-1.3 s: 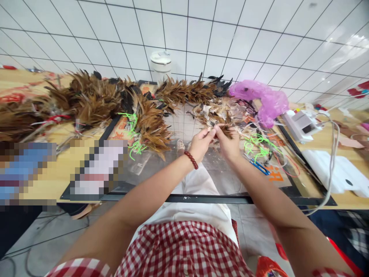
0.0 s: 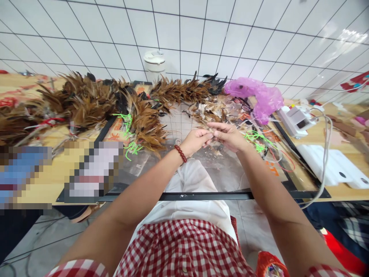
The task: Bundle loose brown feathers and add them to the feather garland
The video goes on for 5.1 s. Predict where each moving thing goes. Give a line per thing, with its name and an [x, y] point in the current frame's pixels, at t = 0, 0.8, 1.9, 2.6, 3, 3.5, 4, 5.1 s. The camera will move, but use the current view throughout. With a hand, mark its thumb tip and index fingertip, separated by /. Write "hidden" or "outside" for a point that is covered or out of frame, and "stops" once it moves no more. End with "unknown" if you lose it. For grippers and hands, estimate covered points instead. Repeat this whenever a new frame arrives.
small bundle of brown feathers: [212, 138] [210, 138] [210, 137] [207, 138] [192, 138] [192, 135] [193, 136] [202, 131]
left hand: [217, 134]/[211, 143] [211, 130]/[209, 137] [211, 128]/[210, 135] [210, 125]/[208, 132] [193, 118]/[195, 124] [193, 117]/[194, 124] [194, 120]/[195, 126] [200, 123]/[201, 129]
right hand: [212, 134]/[207, 127] [210, 128]/[211, 128] [212, 127]/[208, 124] [212, 129]/[211, 130] [221, 139]/[215, 137] [225, 120]/[227, 122] [239, 120]/[235, 116] [211, 132]/[209, 133]

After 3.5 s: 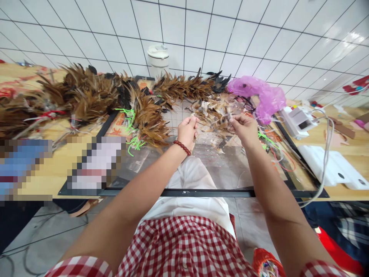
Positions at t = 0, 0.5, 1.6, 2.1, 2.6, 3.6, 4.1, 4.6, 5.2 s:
small bundle of brown feathers: [195, 132] [196, 133] [205, 128] [212, 132] [203, 127] [208, 133] [192, 130] [203, 131] [203, 131]
left hand: [196, 114]/[198, 121] [198, 117]/[199, 123] [204, 121]/[204, 126] [211, 128]/[210, 136] [201, 121]/[205, 126] [211, 121]/[210, 127] [187, 113]/[191, 119] [203, 118]/[204, 123] [205, 118]/[203, 126]
right hand: [228, 118]/[230, 120] [242, 119]/[238, 114] [214, 130]/[212, 131] [215, 126]/[213, 128] [220, 137]/[216, 136] [208, 126]/[207, 126] [210, 131]/[207, 128] [210, 129]/[210, 131] [205, 130]/[207, 123]

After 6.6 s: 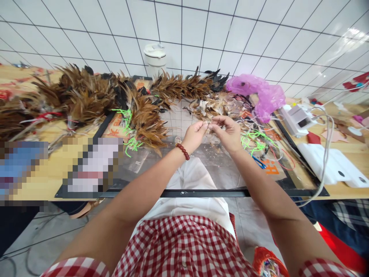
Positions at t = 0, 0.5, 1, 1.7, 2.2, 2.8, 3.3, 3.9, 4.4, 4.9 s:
small bundle of brown feathers: [208, 131] [207, 131] [211, 135] [207, 137] [201, 129] [200, 129] [198, 127] [198, 127] [198, 128] [208, 141]
short neon green string: hidden hidden hidden hidden hidden hidden hidden [250, 134] [256, 119] [215, 134]
left hand: [210, 124]/[205, 131] [210, 122]/[205, 131] [216, 128]/[211, 136] [212, 126]/[211, 133] [203, 120]/[202, 127] [203, 118]/[202, 127] [199, 117]/[199, 125] [200, 119]/[200, 127] [200, 119]/[200, 127] [213, 128]/[212, 134]
right hand: [210, 124]/[212, 120] [208, 125]/[209, 126] [212, 131]/[207, 124] [213, 120]/[215, 124] [244, 132]/[243, 132] [277, 113]/[272, 109] [290, 120]/[298, 105] [248, 136]/[248, 137] [260, 108]/[260, 106] [215, 128]/[213, 124]

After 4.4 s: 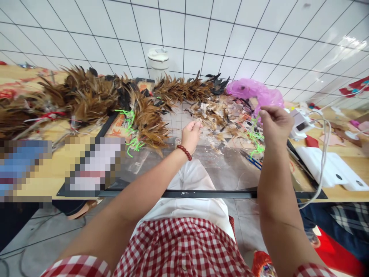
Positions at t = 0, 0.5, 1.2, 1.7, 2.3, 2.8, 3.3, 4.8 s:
small bundle of brown feathers: [199, 129] [209, 143] [213, 146] [209, 145] [212, 141] [207, 133] [206, 133] [213, 140]
short neon green string: [256, 122] [217, 136] [217, 137] [216, 132] [208, 127] [202, 123] [202, 122] [211, 135]
left hand: [201, 121]/[202, 128] [214, 129]/[213, 135] [218, 141]/[215, 147] [217, 129]/[214, 137] [211, 138]/[211, 141] [211, 122]/[211, 129] [209, 121]/[205, 130] [213, 137]/[212, 145]
right hand: [260, 111]/[260, 109] [217, 129]/[214, 125] [218, 131]/[216, 135] [215, 131]/[214, 134] [211, 134]/[212, 137] [210, 130]/[209, 122] [211, 127]/[212, 125] [213, 130]/[212, 134]

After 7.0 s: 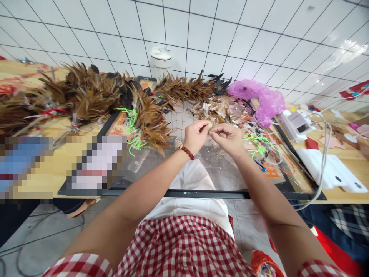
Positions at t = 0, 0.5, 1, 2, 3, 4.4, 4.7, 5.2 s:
small bundle of brown feathers: [210, 134] [213, 135] [215, 134] [205, 137] [204, 138] [214, 130] [215, 128] [213, 119]
left hand: [210, 126]/[214, 126] [211, 127]/[215, 126] [212, 124]/[212, 127] [205, 129]/[205, 130] [205, 128]/[205, 130] [207, 130]/[204, 129] [207, 132]/[206, 130] [208, 125]/[207, 128]
right hand: [210, 133]/[210, 133] [214, 128]/[213, 129] [219, 131]/[220, 130] [210, 145]/[211, 147] [210, 146]/[211, 148] [217, 131]/[212, 128] [220, 130]/[213, 127] [210, 130]/[210, 129]

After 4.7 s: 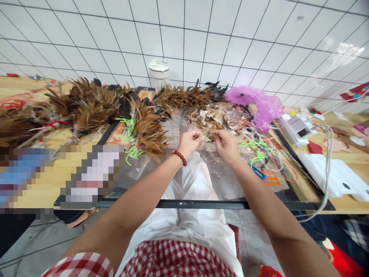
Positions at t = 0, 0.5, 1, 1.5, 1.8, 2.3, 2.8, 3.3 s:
small bundle of brown feathers: [212, 135] [209, 126] [212, 128] stops
left hand: [204, 139]/[203, 137] [204, 132]/[204, 136] [206, 136]/[204, 136] [206, 136]/[205, 132] [207, 139]/[207, 134] [207, 143]/[207, 132] [206, 142]/[204, 136] [211, 134]/[207, 138]
right hand: [216, 137]/[210, 134] [206, 137]/[207, 136] [207, 138]/[207, 138] [210, 137]/[211, 141] [207, 138]/[209, 143] [209, 139]/[205, 141] stops

